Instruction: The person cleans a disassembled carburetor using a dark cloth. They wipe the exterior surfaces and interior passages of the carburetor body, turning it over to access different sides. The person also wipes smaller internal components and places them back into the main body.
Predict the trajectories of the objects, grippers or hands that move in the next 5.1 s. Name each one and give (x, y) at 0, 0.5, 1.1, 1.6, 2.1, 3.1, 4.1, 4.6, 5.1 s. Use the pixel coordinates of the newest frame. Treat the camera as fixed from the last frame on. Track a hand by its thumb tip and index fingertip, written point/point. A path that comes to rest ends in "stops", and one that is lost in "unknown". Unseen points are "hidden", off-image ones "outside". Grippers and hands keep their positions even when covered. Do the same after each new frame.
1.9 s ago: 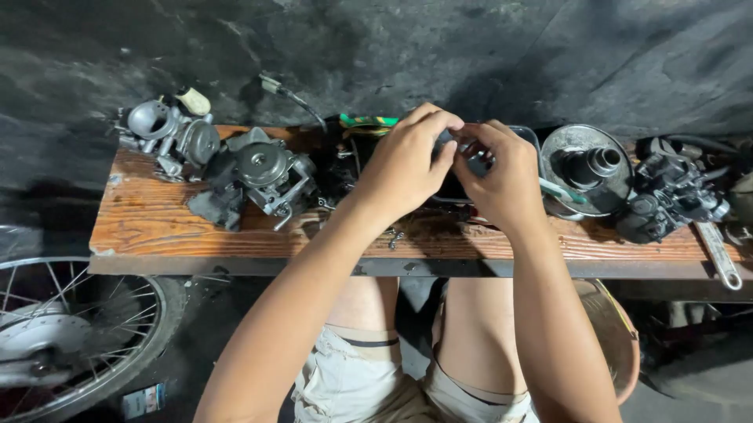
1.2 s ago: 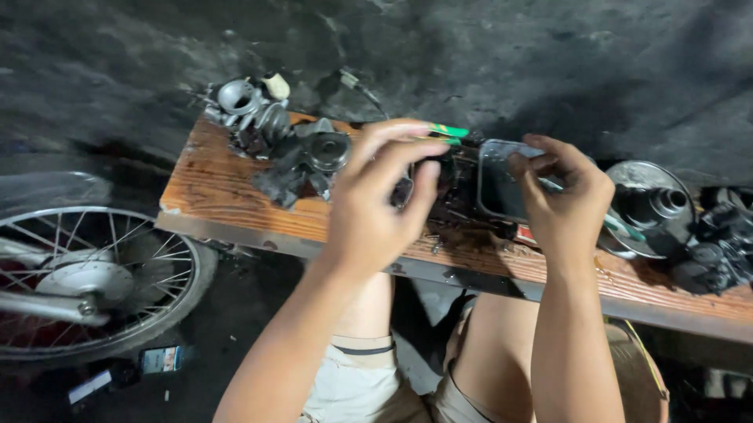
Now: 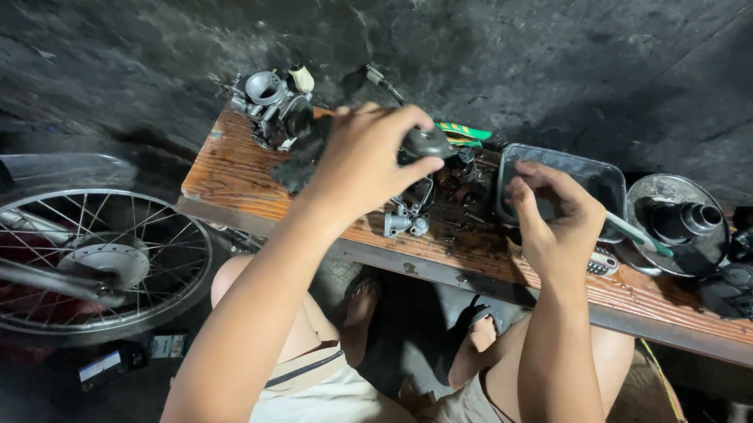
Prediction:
silver carburetor body with dark round cap: (418, 153) (410, 152) (359, 172) stops
dark gray cloth: (300, 163) (300, 163) (312, 160) (289, 135) (539, 194) (597, 137) (621, 139) (605, 145) (615, 223)
left hand: (434, 165)/(432, 132) (438, 143)/(437, 129) (305, 191)/(305, 170) (235, 135)/(242, 128) (521, 182)/(547, 155) (651, 134)/(618, 151) (615, 109)/(587, 103) (601, 105)/(590, 127) (604, 132)/(587, 126)
right hand: (516, 179)/(519, 173) (523, 185)/(525, 181) (474, 201)/(472, 200) (410, 193)/(425, 151) (563, 173)/(546, 151) (603, 113)/(596, 148) (617, 154)/(652, 109) (600, 174)/(613, 156) (677, 150)/(620, 162)

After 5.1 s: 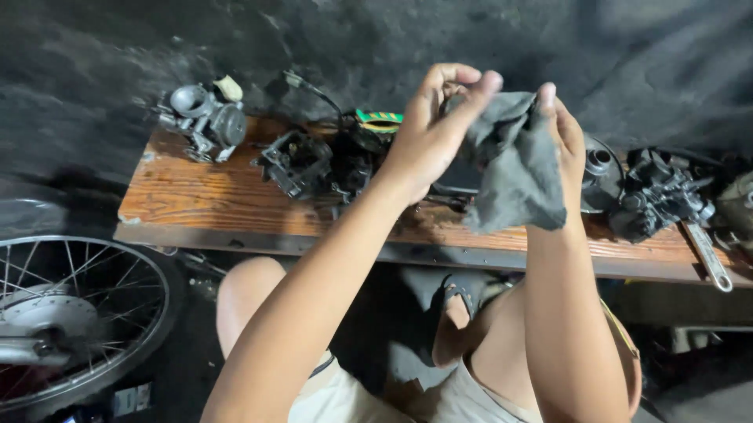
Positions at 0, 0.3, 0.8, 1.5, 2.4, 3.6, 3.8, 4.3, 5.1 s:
silver carburetor body with dark round cap: (296, 165) (296, 165) (296, 165) (296, 165) (296, 165) (273, 161) stops
dark gray cloth: (513, 159) (468, 118) (365, 131) (329, 140) (387, 149) (277, 188) (291, 191) (307, 178) (304, 202)
left hand: (487, 82)/(479, 84) (436, 66)/(416, 51) (388, 123)/(375, 70) (307, 91)/(328, 90) (305, 216)/(288, 112) (289, 190)/(242, 151) (288, 194)/(238, 154) (295, 192)/(237, 153) (289, 190)/(240, 154)
right hand: (550, 91)/(513, 111) (507, 98)/(497, 114) (376, 117)/(382, 123) (334, 159)/(346, 130) (385, 139)/(400, 106) (291, 204)/(279, 191) (306, 176)/(291, 164) (322, 170)/(308, 178) (325, 198)/(319, 209)

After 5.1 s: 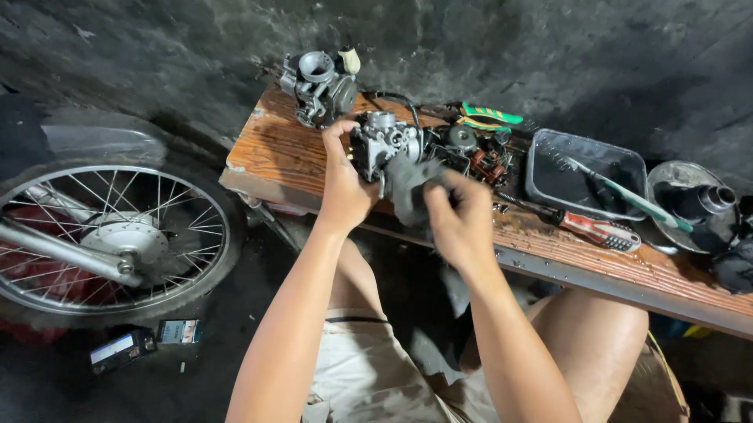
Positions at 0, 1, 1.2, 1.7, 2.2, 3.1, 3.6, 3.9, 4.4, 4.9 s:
dark gray cloth: (412, 188) (410, 155) (416, 164) (400, 176) (405, 182) (406, 183) (399, 190) (402, 174) (413, 177) (419, 178)
right hand: (432, 188)/(424, 198) (409, 181)/(409, 189) (411, 180)/(415, 197) (391, 176)/(391, 174) (403, 184)/(398, 182) (403, 189)/(401, 180) (401, 185)/(395, 184) (391, 174)/(394, 168) (408, 176)/(411, 173) (412, 174)/(412, 173)

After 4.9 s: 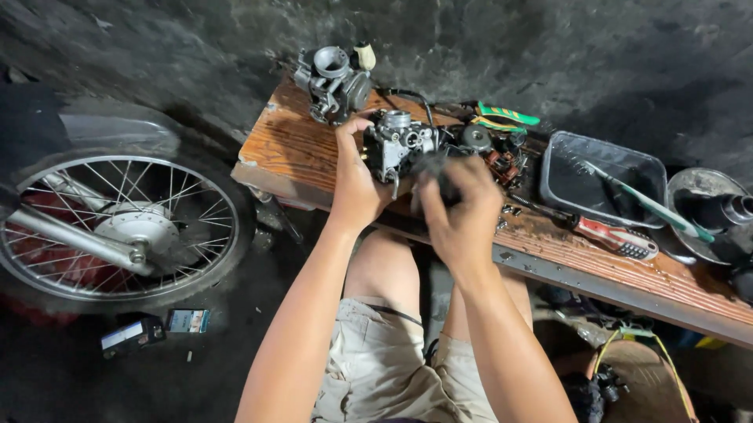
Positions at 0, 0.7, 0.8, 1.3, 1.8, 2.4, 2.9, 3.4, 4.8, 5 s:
silver carburetor body with dark round cap: (399, 143) (385, 145) (388, 149) (448, 163) (470, 176) (473, 177) (456, 180) (497, 188) (562, 215) (545, 202)
dark gray cloth: (434, 179) (479, 187) (494, 179) (520, 209) (510, 226) (509, 223) (565, 260) (583, 277) (569, 276) (574, 266)
left hand: (412, 176)/(368, 128) (407, 165)/(363, 125) (407, 166)/(367, 134) (452, 184)/(433, 133) (495, 195)/(464, 142) (491, 190)/(462, 149) (449, 196)/(445, 169) (490, 203)/(493, 163) (575, 232)/(564, 168) (556, 213)/(544, 166)
right hand: (428, 175)/(427, 173) (498, 171)/(486, 170) (506, 178)/(496, 180) (538, 206)/(524, 221) (523, 224)/(524, 244) (530, 224)/(521, 224) (615, 244)/(599, 267) (577, 271)/(612, 268) (578, 274)/(580, 258) (571, 265)/(579, 245)

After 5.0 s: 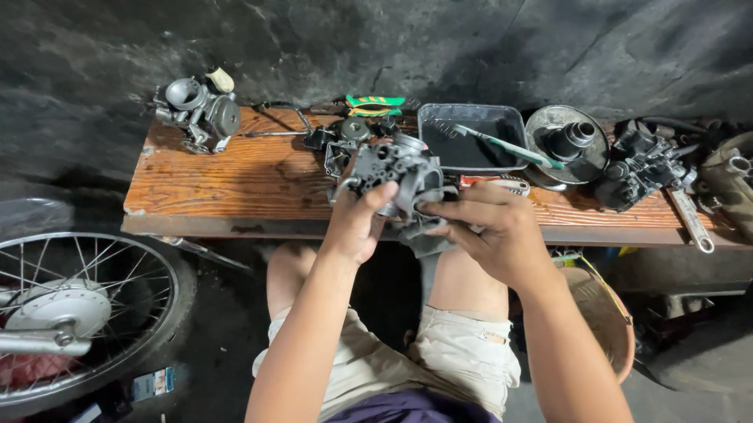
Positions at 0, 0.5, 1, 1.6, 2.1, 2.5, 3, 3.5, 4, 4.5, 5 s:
silver carburetor body with dark round cap: (393, 177) (387, 178) (389, 183) (386, 183) (395, 188) (373, 169) (390, 175) (401, 177) (396, 174) (393, 173) (398, 179)
dark gray cloth: (427, 227) (435, 210) (428, 216) (419, 217) (425, 227) (472, 212) (422, 209) (450, 180) (440, 180) (422, 205) (427, 203)
left hand: (397, 186)/(389, 145) (402, 190)/(387, 145) (401, 202)/(389, 157) (400, 202)/(375, 156) (409, 207)/(385, 159) (362, 157)/(368, 164) (355, 163)/(402, 151) (373, 175)/(405, 168) (366, 161)/(399, 160) (374, 160)/(410, 161) (370, 160)/(408, 163)
right hand: (426, 226)/(425, 207) (426, 247)/(462, 179) (413, 229)/(435, 149) (420, 219)/(440, 143) (441, 211)/(463, 145) (509, 205)/(528, 151) (411, 223)/(417, 196) (431, 198)/(461, 151) (429, 193)/(444, 175) (415, 218)/(416, 186) (418, 210)/(417, 185)

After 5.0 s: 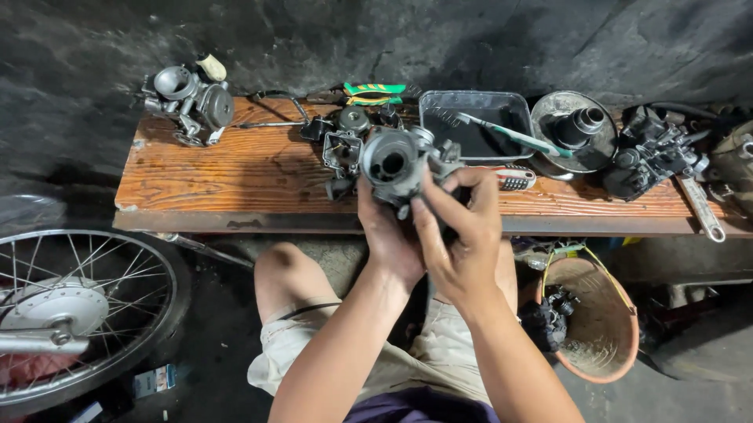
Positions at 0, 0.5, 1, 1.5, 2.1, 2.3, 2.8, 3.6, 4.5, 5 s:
silver carburetor body with dark round cap: (400, 167) (402, 153) (407, 139) (410, 132) (394, 140) (405, 143) (401, 131) (431, 160) (428, 174) (459, 166)
dark gray cloth: (431, 192) (439, 184) (448, 175) (449, 149) (456, 143) (467, 159) (455, 204) (452, 212) (454, 201) (429, 200)
left hand: (370, 146)/(409, 150) (376, 147)/(415, 146) (375, 124)/(427, 131) (384, 114)/(426, 110) (360, 131)/(414, 129) (379, 130)/(421, 123) (363, 125)/(418, 128) (417, 133)/(416, 134) (456, 190)/(438, 161) (461, 158)/(454, 126)
right hand: (421, 199)/(420, 173) (442, 183)/(442, 168) (448, 163)/(436, 151) (442, 164)/(433, 151) (446, 164)/(454, 140) (468, 136)/(474, 130) (455, 173)/(457, 175) (457, 196)/(443, 139) (461, 142)/(474, 129) (482, 140)/(459, 114)

